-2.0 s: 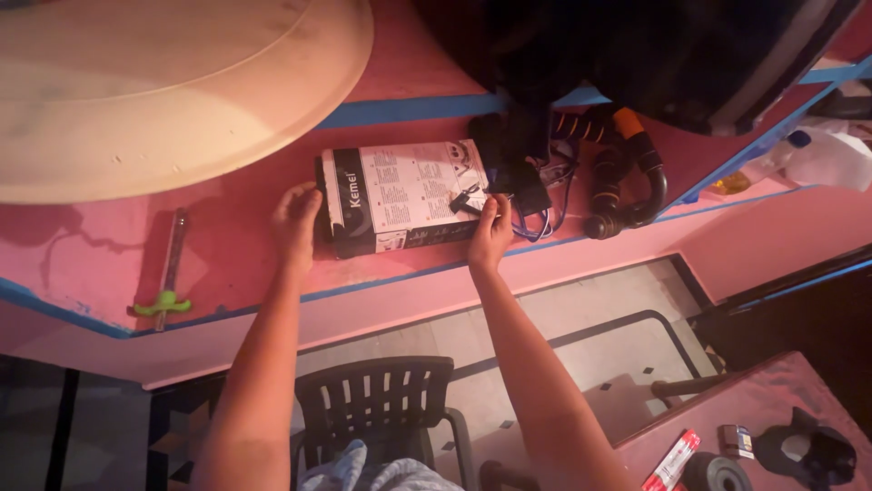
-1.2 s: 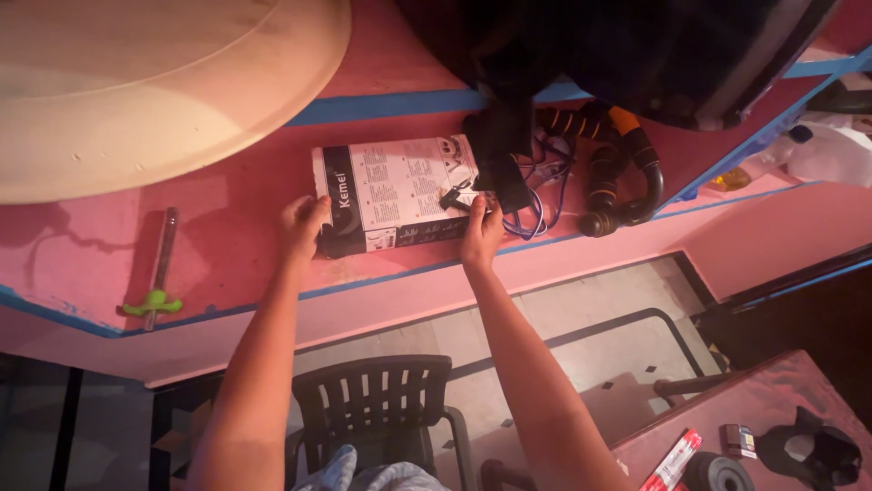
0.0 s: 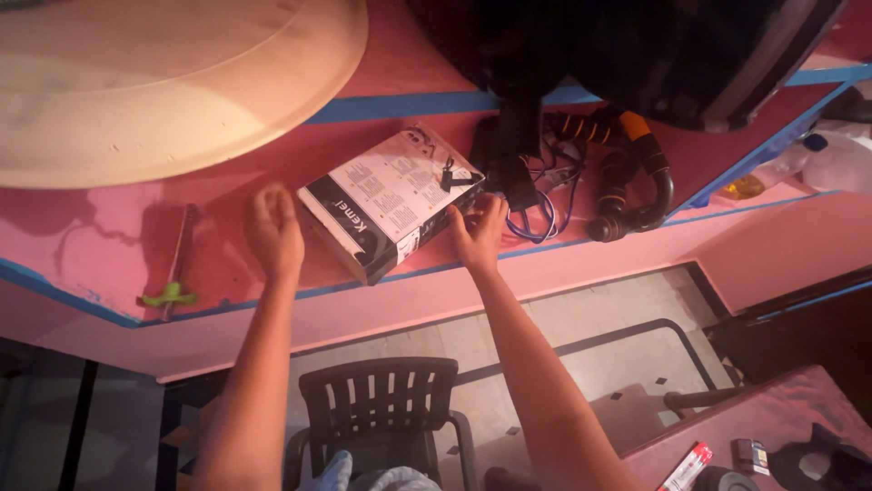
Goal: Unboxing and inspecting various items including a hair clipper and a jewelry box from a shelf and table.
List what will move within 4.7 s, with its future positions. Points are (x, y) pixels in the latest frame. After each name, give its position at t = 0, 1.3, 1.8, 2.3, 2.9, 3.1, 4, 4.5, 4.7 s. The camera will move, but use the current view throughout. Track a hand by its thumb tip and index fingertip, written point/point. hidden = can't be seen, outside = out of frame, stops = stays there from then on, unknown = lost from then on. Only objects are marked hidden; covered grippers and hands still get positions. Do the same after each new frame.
white and black Kemei cardboard box: (391, 202) (355, 204) (354, 203) (356, 202) (353, 201) (356, 201) (364, 190) stops
left hand: (281, 192)/(277, 186) (289, 193)/(300, 181) (292, 198)/(299, 171) (292, 208)/(302, 169) (309, 218)/(298, 171) (307, 209)/(302, 169) (307, 197)/(313, 193) (344, 256)/(313, 184) (343, 250)/(326, 195)
right hand: (450, 208)/(479, 194) (394, 185)/(414, 186) (413, 201)/(386, 204) (406, 217)/(406, 189) (402, 223)/(405, 181) (416, 201)/(405, 182) (434, 200)/(429, 175) (437, 200)/(420, 179) (441, 201)/(421, 179)

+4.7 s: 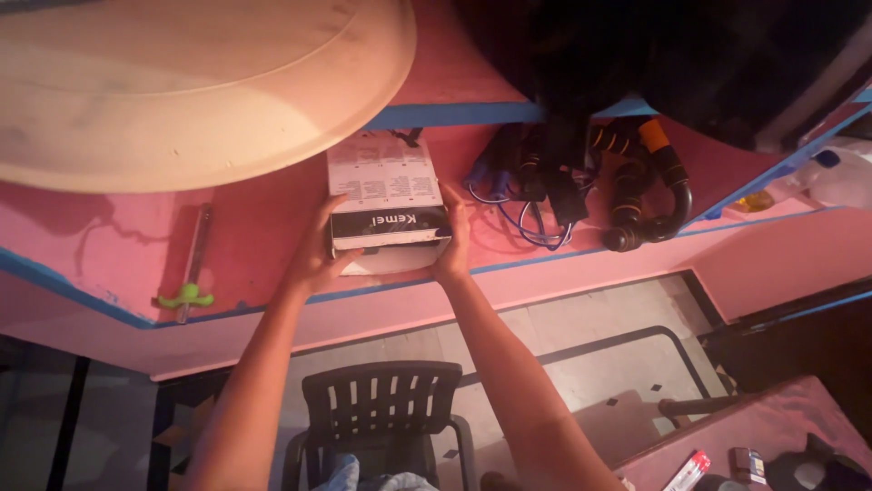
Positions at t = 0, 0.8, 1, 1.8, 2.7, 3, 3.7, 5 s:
white and black Kemei cardboard box: (384, 195) (380, 197) (380, 197) (380, 199) (463, 216) (509, 233) (619, 288) (705, 476)
left hand: (360, 253)/(347, 197) (311, 217)/(327, 185) (322, 216)/(328, 185) (335, 210)/(306, 179) (420, 225)/(397, 179) (469, 238)/(464, 195) (573, 290)/(572, 239) (682, 445)/(697, 413)
right hand: (461, 206)/(440, 184) (457, 200)/(427, 187) (443, 203)/(426, 185) (434, 221)/(433, 190) (520, 255)/(519, 211) (563, 276)/(564, 233) (674, 354)/(676, 298) outside

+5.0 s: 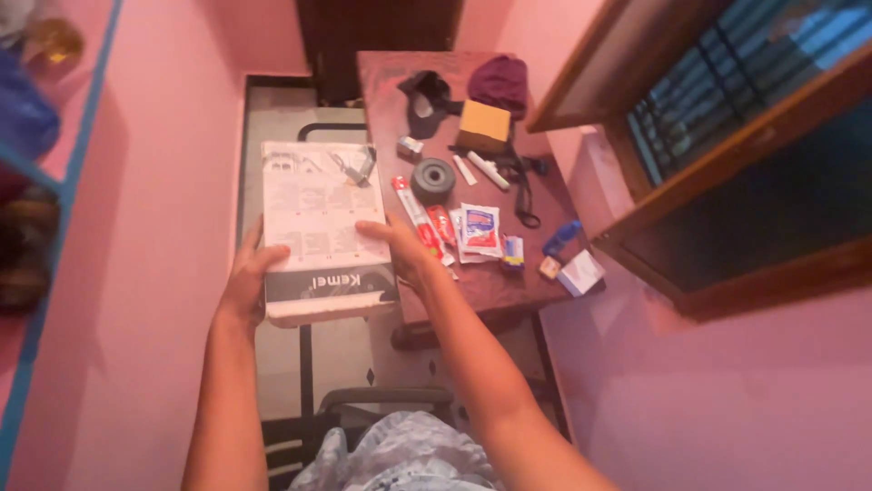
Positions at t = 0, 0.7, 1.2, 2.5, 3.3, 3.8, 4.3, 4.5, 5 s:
white and black Kemei cardboard box: (326, 229) (443, 213) (459, 223) (416, 224) (471, 225) (484, 222) (466, 234) stops
left hand: (283, 251)/(273, 213) (405, 243)/(399, 189) (367, 190)/(397, 183) (335, 217)/(354, 212) (407, 225)/(411, 201) (390, 204)/(395, 182) (368, 193)/(399, 186) (380, 202)/(411, 205) (399, 212)/(396, 205)
right hand: (360, 225)/(352, 214) (473, 232)/(470, 210) (522, 214)/(504, 207) (490, 226)/(484, 219) (544, 231)/(540, 228) (559, 235)/(553, 228) (539, 239)/(526, 217) (536, 232)/(523, 216) (556, 224)/(521, 218)

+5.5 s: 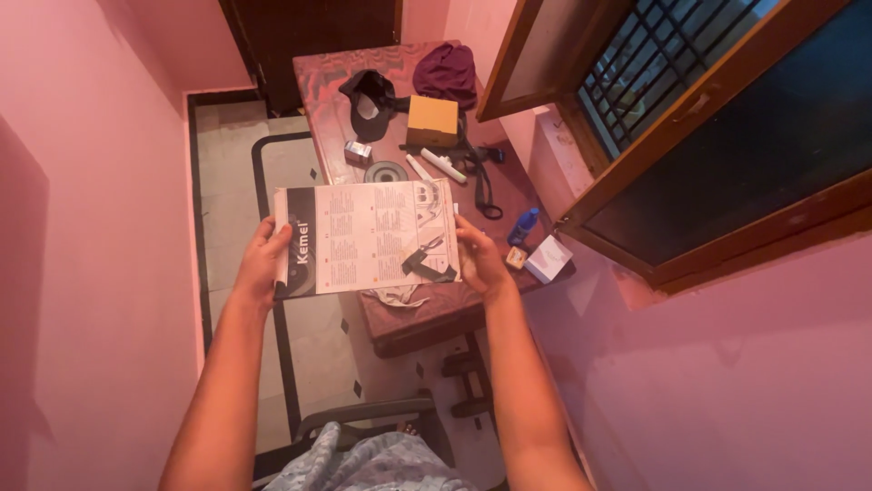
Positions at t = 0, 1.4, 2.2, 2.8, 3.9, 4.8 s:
white and black Kemei cardboard box: (367, 237) (303, 255) (334, 221) (358, 245) (329, 240) (411, 302)
black plastic tray: hidden (420, 239) (450, 217) (480, 250) (512, 259) (474, 269)
white hair clipper: hidden hidden hidden hidden (504, 267) (468, 279)
black charger with cord: hidden hidden hidden hidden (559, 264) (520, 273)
gold-handled scissors: hidden hidden hidden hidden (495, 227) (450, 239)
left hand: (288, 227)/(292, 217) (231, 242)/(234, 245) (264, 206)/(268, 208) (312, 221)/(320, 219) (262, 262)/(269, 257) (363, 282)/(344, 280)
right hand: (458, 230)/(439, 209) (425, 225)/(414, 223) (468, 202)/(457, 195) (497, 239)/(489, 233) (586, 280)/(568, 272) (547, 289)/(528, 282)

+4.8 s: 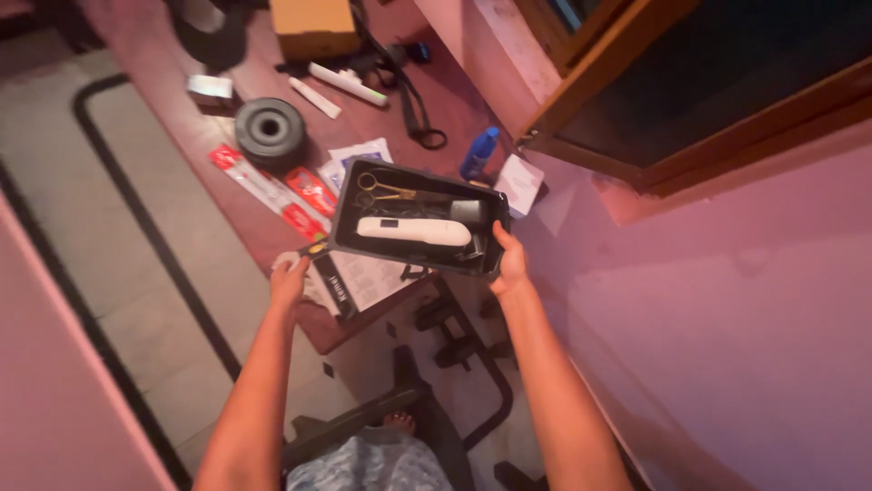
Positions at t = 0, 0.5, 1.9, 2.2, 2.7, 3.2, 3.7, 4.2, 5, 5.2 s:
black plastic tray: (420, 218) (383, 257) (265, 280) (233, 287) (226, 302) (191, 298) (202, 297) (208, 289) (233, 276) (239, 271)
white hair clipper: (416, 230) (399, 266) (278, 266) (240, 272) (235, 287) (271, 182) (243, 223) (205, 271) (252, 260) (260, 256)
black charger with cord: (467, 211) (403, 202) (194, 256) (164, 277) (159, 294) (111, 298) (124, 296) (140, 275) (188, 209) (200, 201)
gold-handled scissors: (386, 192) (331, 269) (279, 335) (262, 333) (253, 343) (225, 347) (238, 344) (248, 331) (260, 319) (263, 318)
left hand: (304, 258)/(283, 260) (307, 215)/(340, 220) (206, 297)/(239, 269) (192, 316)/(212, 284) (186, 330)/(199, 296) (143, 337)/(160, 301) (156, 331)/(173, 294) (173, 316)/(192, 279) (199, 309)/(213, 279) (200, 304)/(217, 275)
right hand: (498, 222)/(478, 218) (433, 185)/(425, 190) (276, 221)/(264, 196) (252, 275)/(239, 238) (237, 320)/(236, 237) (278, 181)/(263, 194) (252, 239)/(233, 217) (232, 295)/(200, 240) (199, 227)/(185, 207) (218, 210)/(194, 178)

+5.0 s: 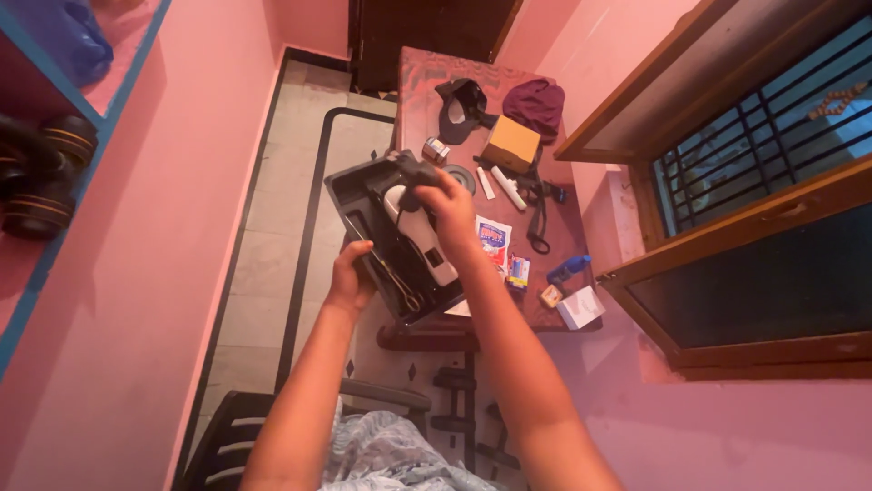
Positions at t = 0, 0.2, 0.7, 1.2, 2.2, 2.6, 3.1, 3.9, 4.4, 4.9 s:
black plastic tray: (401, 237) (408, 237) (409, 239) (407, 234) (400, 231) (415, 234) (429, 251) (428, 244) (453, 222) (517, 238)
white hair clipper: (420, 235) (429, 235) (429, 238) (417, 215) (410, 207) (424, 212) (432, 224) (444, 243) (471, 221) (536, 243)
black charger with cord: (417, 177) (439, 176) (445, 176) (373, 178) (371, 177) (388, 183) (404, 201) (400, 204) (425, 183) (498, 204)
gold-handled scissors: (395, 278) (400, 278) (401, 279) (402, 279) (424, 235) (414, 273) (419, 295) (410, 287) (443, 270) (501, 285)
left hand: (368, 244)/(385, 231) (373, 240)/(392, 230) (376, 243)/(393, 232) (373, 239)/(388, 222) (369, 233)/(390, 221) (382, 242)/(398, 225) (403, 253)/(405, 217) (391, 238)/(410, 233) (416, 221)/(440, 219) (488, 241)/(504, 235)
right hand: (416, 192)/(413, 176) (448, 187)/(443, 161) (454, 179)/(465, 157) (393, 248)/(390, 237) (423, 242)/(421, 210) (415, 245)/(407, 221) (401, 210)/(406, 195) (477, 212)/(482, 199) (519, 266)/(491, 244) (540, 294)/(516, 279)

